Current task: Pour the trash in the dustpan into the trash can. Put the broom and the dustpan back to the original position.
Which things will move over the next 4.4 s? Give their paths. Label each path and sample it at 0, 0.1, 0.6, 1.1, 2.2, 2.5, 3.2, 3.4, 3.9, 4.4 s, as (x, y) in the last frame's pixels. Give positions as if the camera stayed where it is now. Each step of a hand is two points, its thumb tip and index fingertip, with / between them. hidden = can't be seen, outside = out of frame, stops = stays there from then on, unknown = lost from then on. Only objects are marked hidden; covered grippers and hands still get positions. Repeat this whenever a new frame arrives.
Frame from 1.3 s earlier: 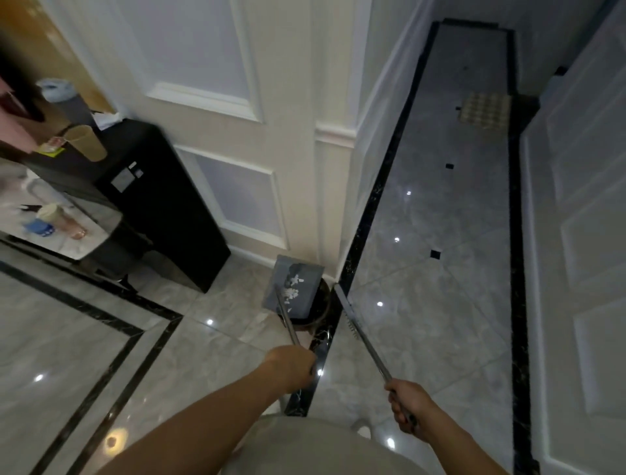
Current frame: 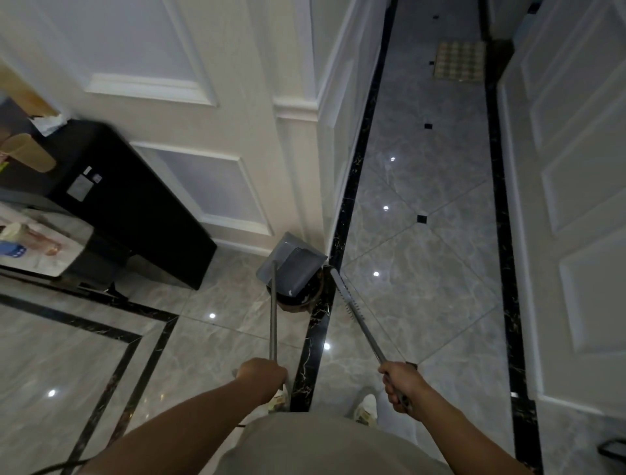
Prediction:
gray long-handled dustpan: (290, 266) (291, 261) (290, 269) (285, 266) (88, 421) (106, 389) (128, 266) (121, 252) (106, 255) (123, 256)
gray broom: (364, 328) (363, 327) (371, 338) (369, 330) (163, 323) (125, 291) (61, 177) (36, 167) (19, 163) (110, 197)
left hand: (266, 384)/(274, 379) (268, 386)/(275, 379) (270, 393)/(278, 386) (268, 349)/(258, 346) (43, 361)/(31, 379) (60, 340)/(52, 349) (115, 233)/(109, 223) (117, 216)/(112, 197) (108, 216)/(108, 204) (117, 220)/(119, 209)
right hand: (385, 374)/(393, 381) (383, 374)/(391, 382) (392, 385)/(398, 394) (390, 371)/(392, 381) (201, 310)/(188, 324) (145, 224)/(137, 258) (38, 147)/(54, 162) (9, 137)/(28, 153) outside/(17, 140) (111, 145)/(115, 157)

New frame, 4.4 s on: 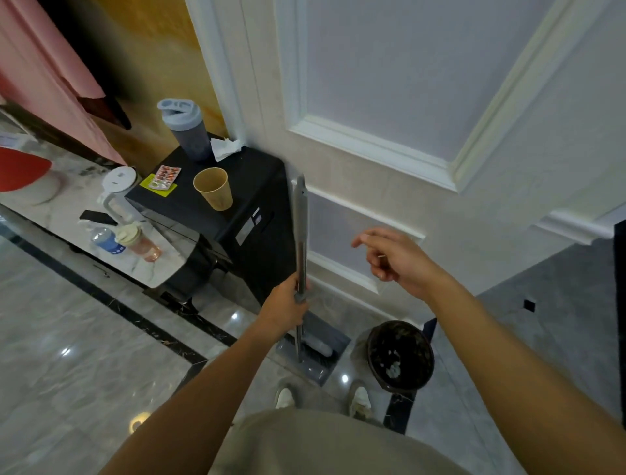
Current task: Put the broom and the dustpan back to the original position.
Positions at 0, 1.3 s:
gray long-handled dustpan: (312, 353) (319, 289)
left hand: (306, 300)/(310, 286) (308, 279)/(307, 265)
right hand: (364, 237)/(356, 247) (385, 304)/(380, 307)

